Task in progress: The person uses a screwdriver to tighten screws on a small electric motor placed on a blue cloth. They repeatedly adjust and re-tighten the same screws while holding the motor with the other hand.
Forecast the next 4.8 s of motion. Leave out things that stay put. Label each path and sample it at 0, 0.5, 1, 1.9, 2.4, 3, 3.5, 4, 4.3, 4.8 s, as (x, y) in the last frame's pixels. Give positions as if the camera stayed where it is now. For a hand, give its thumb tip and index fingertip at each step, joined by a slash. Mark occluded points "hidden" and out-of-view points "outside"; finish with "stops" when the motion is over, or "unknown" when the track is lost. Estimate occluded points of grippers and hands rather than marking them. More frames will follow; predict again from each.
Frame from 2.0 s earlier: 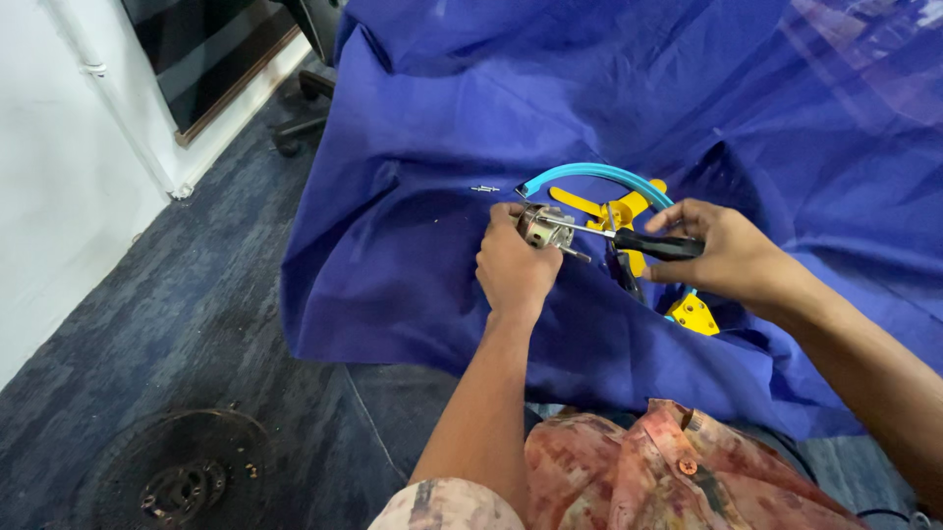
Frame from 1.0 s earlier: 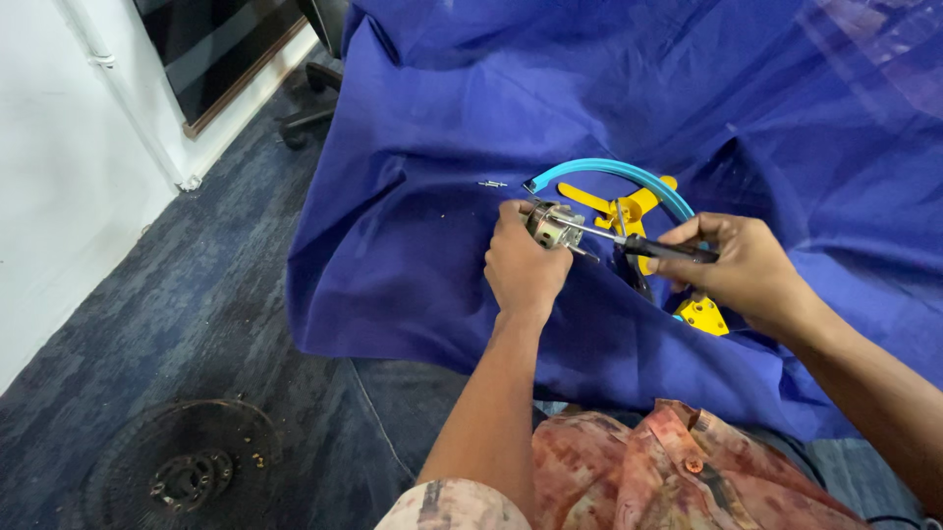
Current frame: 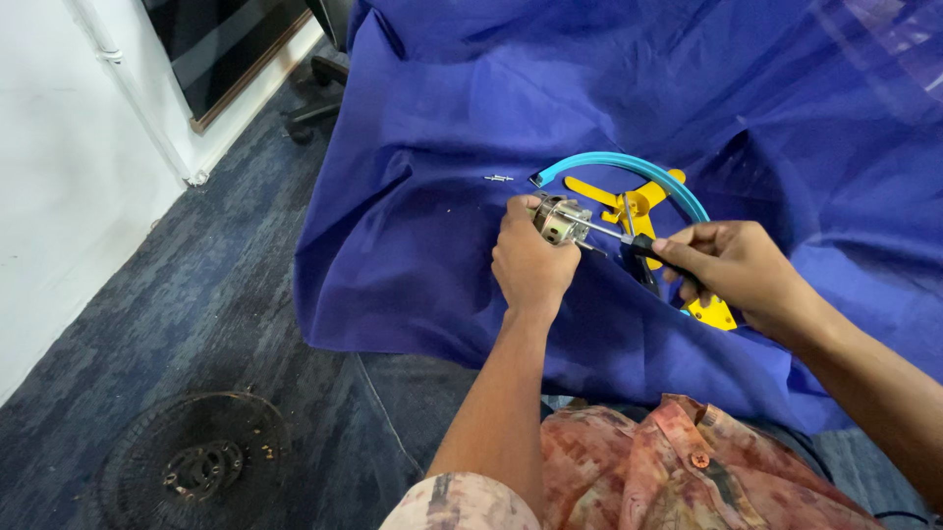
black-handled screwdriver: (638, 243) (636, 251) (639, 258) (646, 255) (646, 253) (644, 254) (647, 253) (646, 254) (638, 263) (633, 253)
right hand: (660, 250)/(660, 263) (654, 256)/(652, 274) (654, 259)/(654, 276) (658, 260)/(654, 272) (656, 257)/(652, 267) (664, 248)/(637, 269) (655, 250)/(647, 260) (667, 248)/(639, 265) (646, 262)/(628, 276) (653, 244)/(635, 268)

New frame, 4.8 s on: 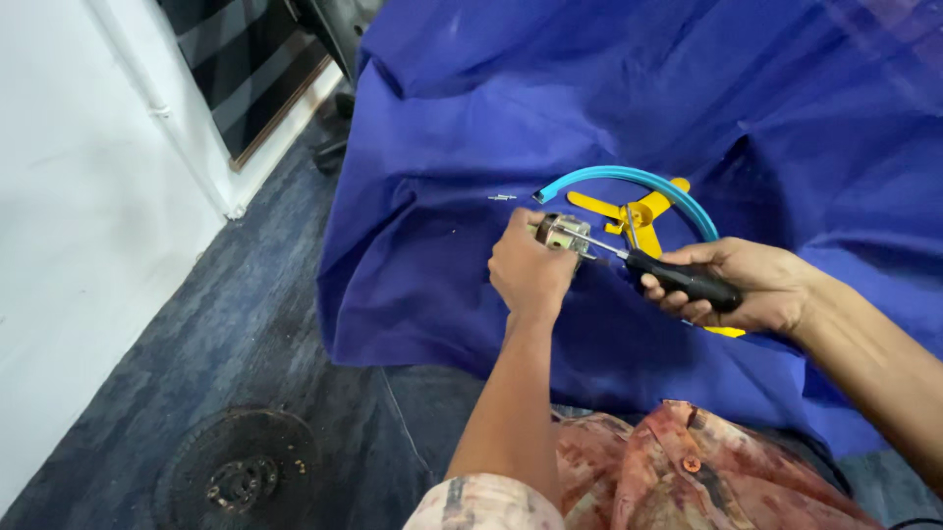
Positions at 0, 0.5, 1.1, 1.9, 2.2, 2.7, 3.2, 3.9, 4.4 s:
black-handled screwdriver: (648, 265) (656, 265) (666, 249) (662, 253) (650, 234) (635, 241) (630, 213) (622, 214) (621, 221)
left hand: (566, 243)/(545, 221) (574, 242)/(547, 229) (578, 246)/(555, 221) (581, 237)/(557, 223) (570, 255)/(539, 222) (557, 256)/(523, 231) stops
right hand: (668, 256)/(650, 281) (688, 261)/(669, 278) (692, 264)/(685, 251) (682, 240)/(670, 234) (657, 242)/(678, 187) (650, 258)/(656, 210) (655, 226)/(652, 173) (648, 204)/(654, 198) (641, 218)/(658, 195)

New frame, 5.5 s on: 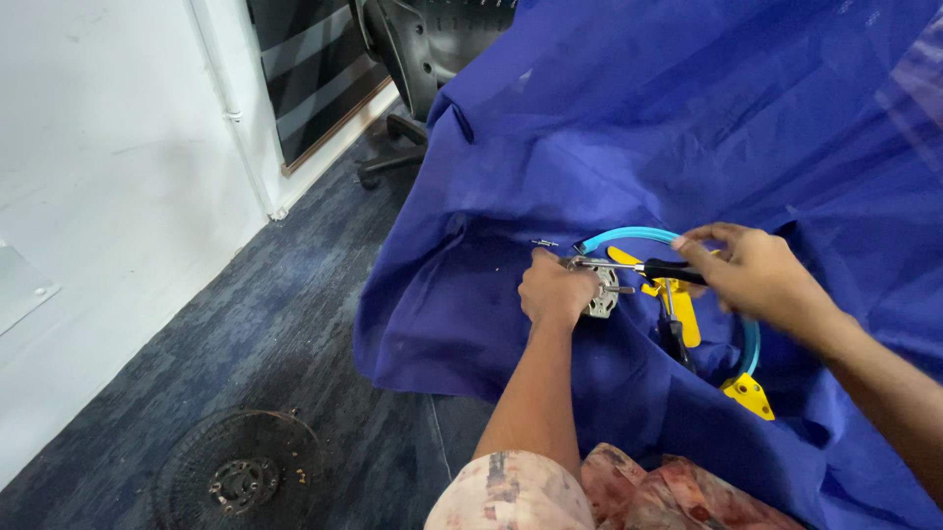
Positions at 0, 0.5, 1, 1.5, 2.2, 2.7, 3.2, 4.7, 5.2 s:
right hand: (680, 251)/(690, 245) (682, 255)/(682, 246) (680, 260)/(683, 254) (679, 263)/(676, 259) (672, 291)/(674, 241) (666, 288)/(683, 273) (684, 260)/(693, 253) (685, 235)/(699, 243) (689, 237)/(714, 243)

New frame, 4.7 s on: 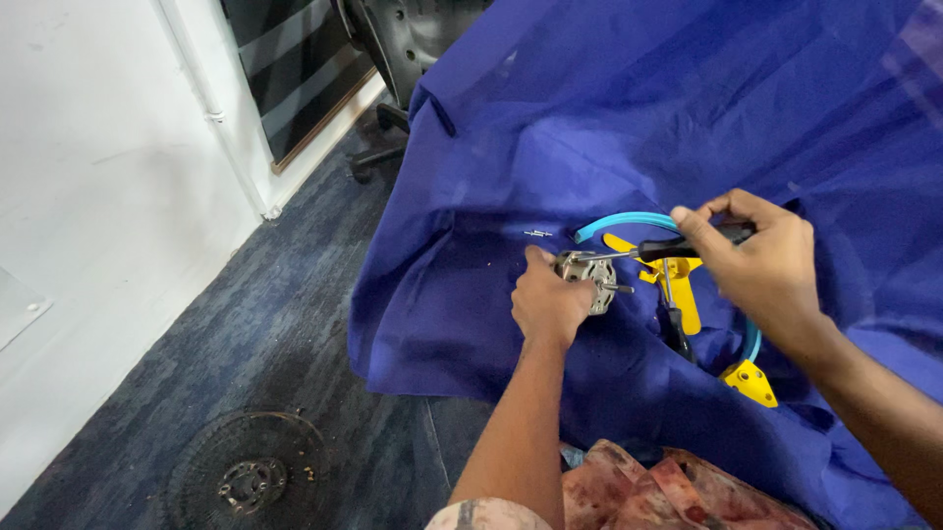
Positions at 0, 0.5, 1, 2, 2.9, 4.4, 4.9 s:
black-handled screwdriver: (657, 249) (661, 247) (666, 245) (662, 251) (667, 258) (669, 268) (667, 279)
left hand: (585, 284)/(549, 261) (594, 289)/(553, 264) (593, 287)/(553, 262) (587, 289)/(552, 266) (591, 293)/(557, 266) (603, 286)/(557, 257) (606, 283)/(551, 249)
right hand: (683, 218)/(698, 225) (687, 220)/(714, 225) (703, 221)/(721, 236) (681, 258)/(696, 232) (689, 262)/(704, 247) (699, 266)/(699, 246) (689, 301)/(696, 269)

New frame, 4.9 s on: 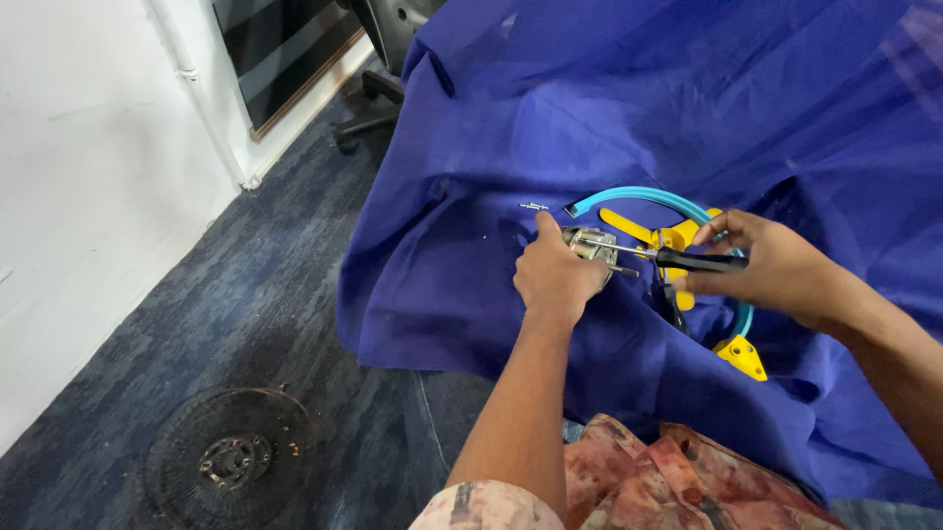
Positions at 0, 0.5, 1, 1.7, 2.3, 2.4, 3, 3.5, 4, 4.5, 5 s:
black-handled screwdriver: (666, 258) (664, 259) (662, 268) (668, 261) (670, 259) (671, 257) (671, 257) (672, 252) (668, 251) (672, 244) (678, 216)
right hand: (688, 280)/(695, 248) (681, 281)/(696, 236) (681, 303)/(692, 257) (685, 266)/(688, 261) (691, 284)/(701, 257) (701, 269)/(716, 277) (696, 278)/(690, 243) (697, 260)/(708, 215) (707, 242)/(711, 217) (723, 217)/(723, 213) (708, 204)/(739, 191)

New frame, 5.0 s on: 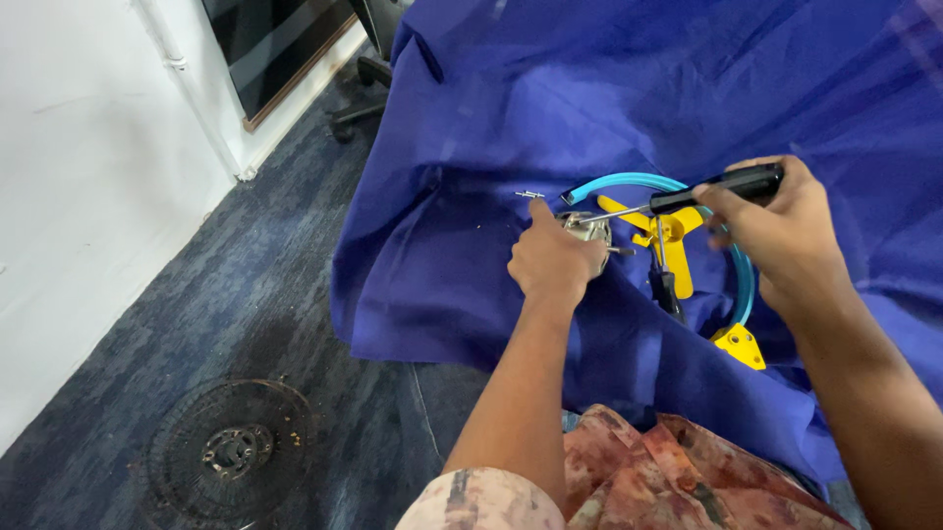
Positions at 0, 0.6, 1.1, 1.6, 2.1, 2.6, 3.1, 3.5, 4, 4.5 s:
black-handled screwdriver: (673, 202) (663, 216) (660, 217) (660, 216) (664, 215) (659, 225) (657, 233) (659, 240) (663, 235) (669, 227)
right hand: (704, 188)/(736, 175) (705, 188)/(704, 192) (690, 222)/(698, 191) (687, 233)/(689, 193) (695, 226)/(694, 188) (706, 209)/(719, 168) (687, 221)/(687, 212) (682, 211)/(680, 229) (696, 210)/(708, 191) (692, 236)/(690, 192)

